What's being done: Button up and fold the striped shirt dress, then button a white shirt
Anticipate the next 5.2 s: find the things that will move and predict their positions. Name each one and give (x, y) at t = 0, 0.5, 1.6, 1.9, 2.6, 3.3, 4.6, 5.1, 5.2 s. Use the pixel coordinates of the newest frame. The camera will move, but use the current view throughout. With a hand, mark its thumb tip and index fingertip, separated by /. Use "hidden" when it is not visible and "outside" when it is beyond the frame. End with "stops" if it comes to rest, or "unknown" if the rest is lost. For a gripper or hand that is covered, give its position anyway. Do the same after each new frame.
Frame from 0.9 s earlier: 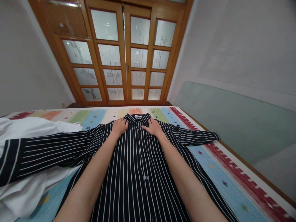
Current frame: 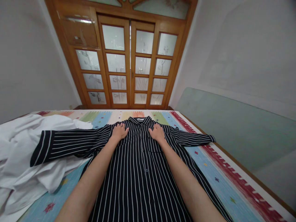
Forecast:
black striped shirt dress: (138, 163) (138, 162) (141, 181) (141, 185) (142, 204) (142, 204) (142, 193) (142, 196) (142, 196)
left hand: (128, 127)/(124, 125) (128, 126)/(125, 124) (134, 146)/(133, 148) (132, 149)/(132, 150) (146, 175)/(146, 164) (147, 181)/(147, 166) (143, 170)/(141, 160) (121, 155)/(117, 146) (116, 153)/(112, 145)
right hand: (150, 128)/(155, 124) (148, 128)/(154, 123) (150, 151)/(153, 141) (150, 156)/(154, 144) outside outside unknown

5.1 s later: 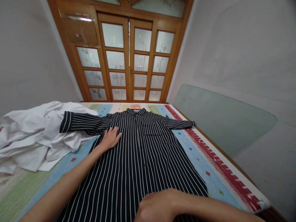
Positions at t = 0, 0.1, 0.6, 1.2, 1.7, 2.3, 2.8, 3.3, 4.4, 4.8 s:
black striped shirt dress: (135, 155) (135, 155) (133, 154) (135, 151) (135, 151) (136, 153) (135, 152) (134, 151) stops
left hand: (120, 134)/(118, 129) (116, 132)/(113, 127) (113, 133)/(109, 128) (140, 131)/(138, 126) (140, 131)/(138, 126) (140, 131)/(138, 126) (140, 131)/(138, 126) (139, 131)/(138, 126) (139, 132)/(139, 125) (141, 122)/(140, 118)
right hand: outside (135, 213)/(136, 208) (149, 129)/(149, 125) (144, 127)/(146, 123) (158, 122)/(159, 121) (190, 125)/(194, 127) unknown

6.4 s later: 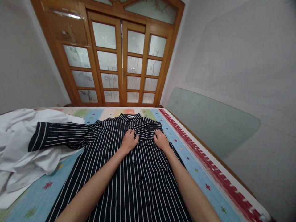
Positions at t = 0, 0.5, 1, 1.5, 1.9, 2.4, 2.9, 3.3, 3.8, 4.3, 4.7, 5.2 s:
black striped shirt dress: (128, 162) (129, 162) (126, 166) (126, 168) (127, 169) (128, 166) (128, 165) (127, 166) (126, 165) (128, 163) stops
left hand: (137, 135)/(137, 134) (136, 137)/(136, 131) (91, 133)/(90, 123) (50, 132)/(25, 126) (94, 114)/(94, 103) (126, 138)/(123, 131) (113, 136)/(106, 130) (108, 139)/(102, 132) (108, 139)/(102, 132) (127, 134)/(123, 129) unknown
right hand: (155, 135)/(154, 131) (153, 135)/(158, 129) (152, 135)/(157, 129) (152, 135)/(157, 129) (152, 135)/(157, 129) (152, 135)/(157, 129) (152, 135)/(157, 129) (153, 134)/(157, 130) (146, 130)/(148, 126) (142, 133)/(147, 127) (140, 135)/(143, 126) (137, 138)/(139, 129)

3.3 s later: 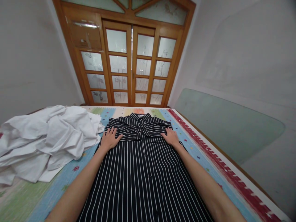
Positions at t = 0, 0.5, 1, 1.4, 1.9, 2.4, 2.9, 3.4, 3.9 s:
left hand: (122, 135)/(115, 129) (121, 134)/(115, 128) (138, 131)/(134, 127) unknown
right hand: (162, 133)/(166, 129) (156, 129)/(157, 125) (152, 131)/(156, 126) (150, 133)/(153, 125) (147, 135)/(149, 127) (146, 133)/(149, 126) (146, 133)/(149, 126) (152, 136)/(156, 130) (165, 140)/(169, 134)

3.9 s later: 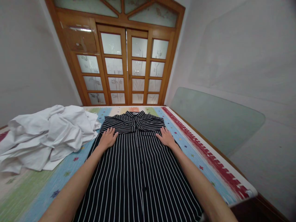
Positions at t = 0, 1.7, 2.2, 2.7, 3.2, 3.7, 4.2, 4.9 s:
black striped shirt dress: (134, 157) (134, 156) (134, 157) (133, 157) (132, 140) (133, 136) (134, 131) (135, 131)
left hand: (117, 134)/(114, 129) (91, 164)/(90, 153) unknown
right hand: (156, 134)/(161, 129) (172, 155)/(174, 143) (186, 164)/(184, 155) (190, 160)/(188, 160) (175, 142)/(170, 136) (172, 134)/(168, 131) (164, 131)/(166, 123) (169, 138)/(171, 129)

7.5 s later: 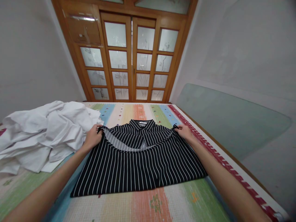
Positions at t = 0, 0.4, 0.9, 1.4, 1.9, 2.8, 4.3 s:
left hand: (102, 130)/(102, 127) (102, 127)/(103, 123) (107, 130)/(106, 128) (110, 132)/(111, 132) (112, 133)/(112, 126) (122, 140)/(131, 134) (129, 126)/(127, 129)
right hand: (175, 129)/(174, 130) (175, 127)/(175, 128) (174, 130)/(175, 130) (166, 132)/(166, 130) (163, 131)/(164, 128) (154, 128)/(154, 123) (163, 127)/(161, 127)

